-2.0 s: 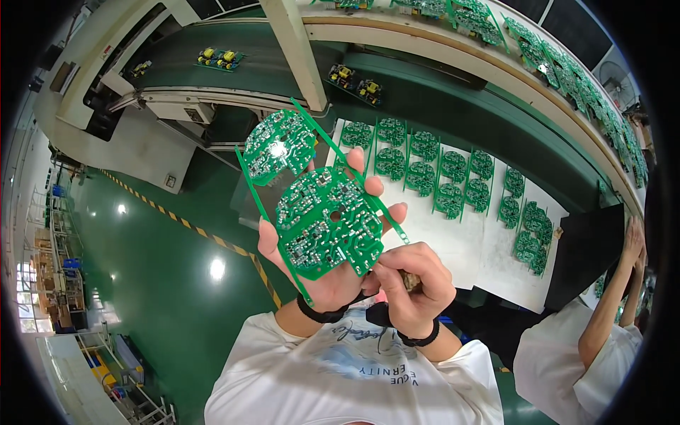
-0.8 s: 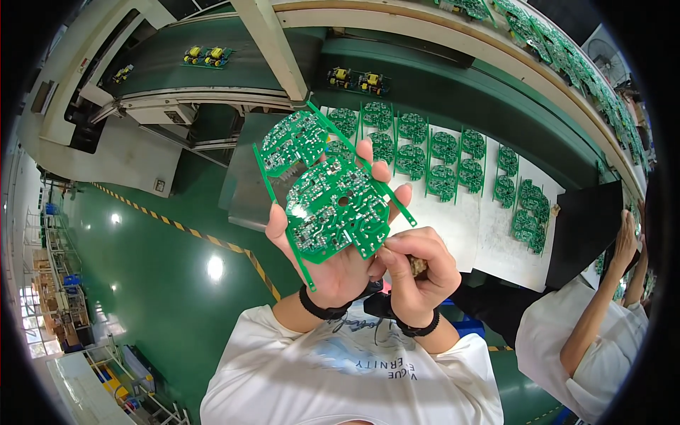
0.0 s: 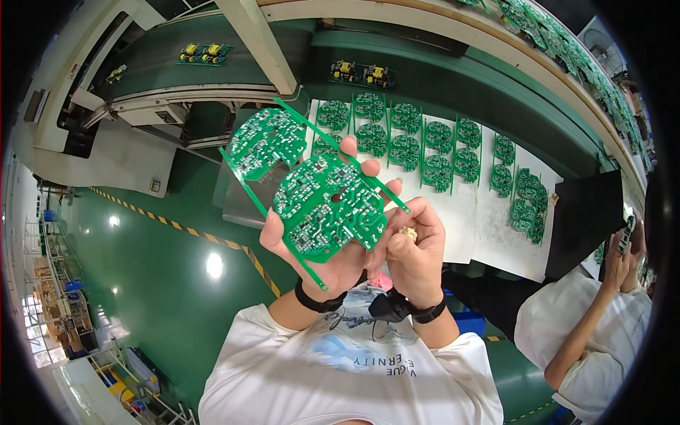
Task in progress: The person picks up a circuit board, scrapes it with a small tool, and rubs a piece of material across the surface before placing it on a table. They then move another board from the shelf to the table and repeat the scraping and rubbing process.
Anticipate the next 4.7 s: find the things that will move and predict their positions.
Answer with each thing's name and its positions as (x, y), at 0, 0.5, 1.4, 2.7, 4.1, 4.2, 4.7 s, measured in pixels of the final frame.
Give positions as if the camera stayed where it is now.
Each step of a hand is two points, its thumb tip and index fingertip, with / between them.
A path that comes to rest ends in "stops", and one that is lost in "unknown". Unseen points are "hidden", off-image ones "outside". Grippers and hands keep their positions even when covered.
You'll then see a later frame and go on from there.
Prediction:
green double circuit board panel: (306, 185) (301, 188) (263, 207) (319, 188) (321, 210) (319, 210) (314, 220)
yellowish lump of cleaning putty: (408, 235) (408, 244) (467, 212) (421, 262) (431, 265) stops
thin wooden pick: (373, 237) (373, 236) hidden (388, 243) (400, 252) (399, 252) hidden
left hand: (254, 208)/(344, 140) (258, 214)/(335, 144) (298, 304)/(308, 166) (281, 223)/(329, 142) (275, 273)/(333, 152) (283, 271)/(333, 153) unknown
right hand: (381, 238)/(393, 218) (379, 237)/(384, 221) (442, 220)/(456, 202) (387, 243)/(393, 238) (392, 255)/(403, 245) stops

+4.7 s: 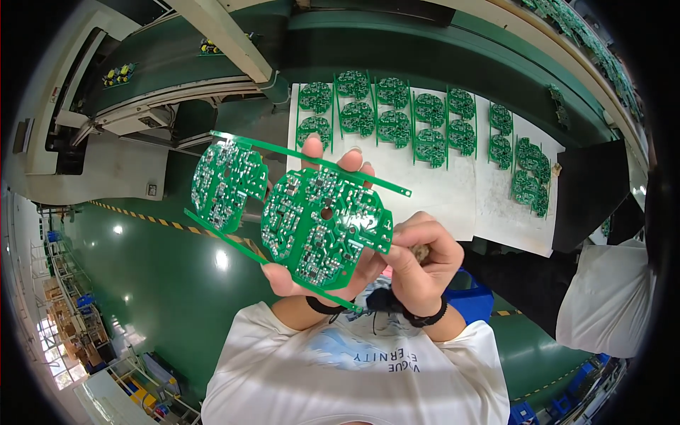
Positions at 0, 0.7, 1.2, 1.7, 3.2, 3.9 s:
green double circuit board panel: (275, 221) (267, 239) (289, 212) (316, 191) (331, 178) (302, 168)
yellowish lump of cleaning putty: (421, 253) (413, 270) (421, 250) (420, 247) (443, 229) (408, 244)
right hand: (379, 245)/(388, 238) (379, 250)/(386, 243) (382, 242)/(398, 231) (382, 248)/(409, 235) (401, 252)/(446, 223) (398, 261)/(421, 222)

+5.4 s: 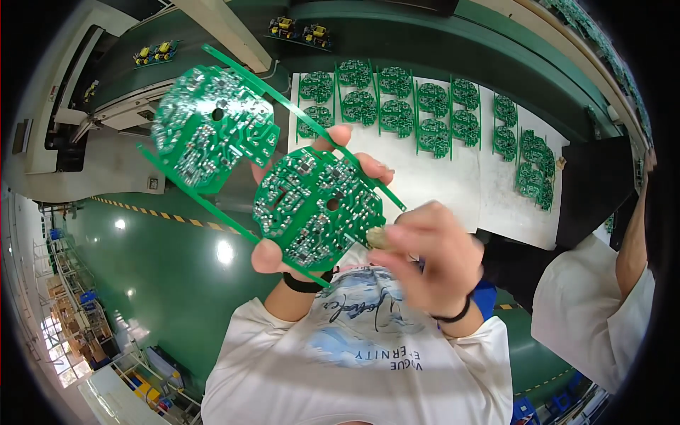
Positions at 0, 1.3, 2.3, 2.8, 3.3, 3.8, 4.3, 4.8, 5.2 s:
green double circuit board panel: (271, 175) (279, 171) (314, 172) (301, 184) (306, 193) (314, 189) (274, 201) (266, 195) (274, 186)
yellowish lump of cleaning putty: (379, 238) (394, 233) (428, 237) (413, 267) (426, 263) (423, 250) (413, 240) (493, 206) (455, 200)
thin wooden pick: hidden (378, 221) (404, 217) (385, 247) (388, 255) hidden hidden hidden hidden
left hand: (259, 269)/(292, 129) (253, 214)/(288, 117) (250, 177)/(318, 125) (256, 241)/(311, 126) (282, 257)/(335, 127) (275, 234)/(338, 129) (295, 291)/(282, 126) (297, 272)/(262, 124) (282, 240)/(285, 118)
right hand: (390, 257)/(412, 234) (377, 219)/(381, 212) (389, 233)/(404, 223) (386, 248)/(400, 244) (384, 257)/(402, 247) (393, 251)/(414, 234) (413, 249)/(446, 217) (500, 209)/(497, 183) (425, 215)/(431, 186)

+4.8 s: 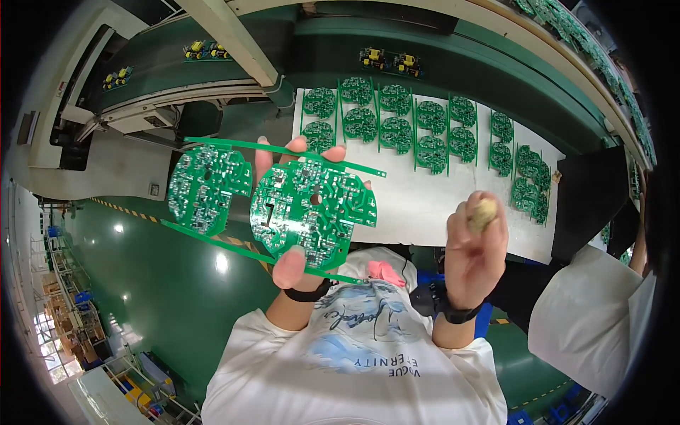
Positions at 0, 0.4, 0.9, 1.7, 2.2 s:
green double circuit board panel: (270, 202) (277, 194) (328, 164) (442, 106) (495, 106)
yellowish lump of cleaning putty: (481, 215) (445, 209) (424, 238) (513, 195) (562, 161)
thin wooden pick: hidden hidden (390, 202) (502, 160) (550, 141)
left hand: (297, 272)/(267, 137) (284, 244)/(289, 132) (309, 193)/(343, 122) (447, 128)/(437, 76) (522, 173)/(476, 70)
right hand: (489, 217)/(486, 193) (417, 224)/(422, 197) (398, 210)/(409, 207) (497, 178)/(493, 185) (554, 145)/(546, 150)

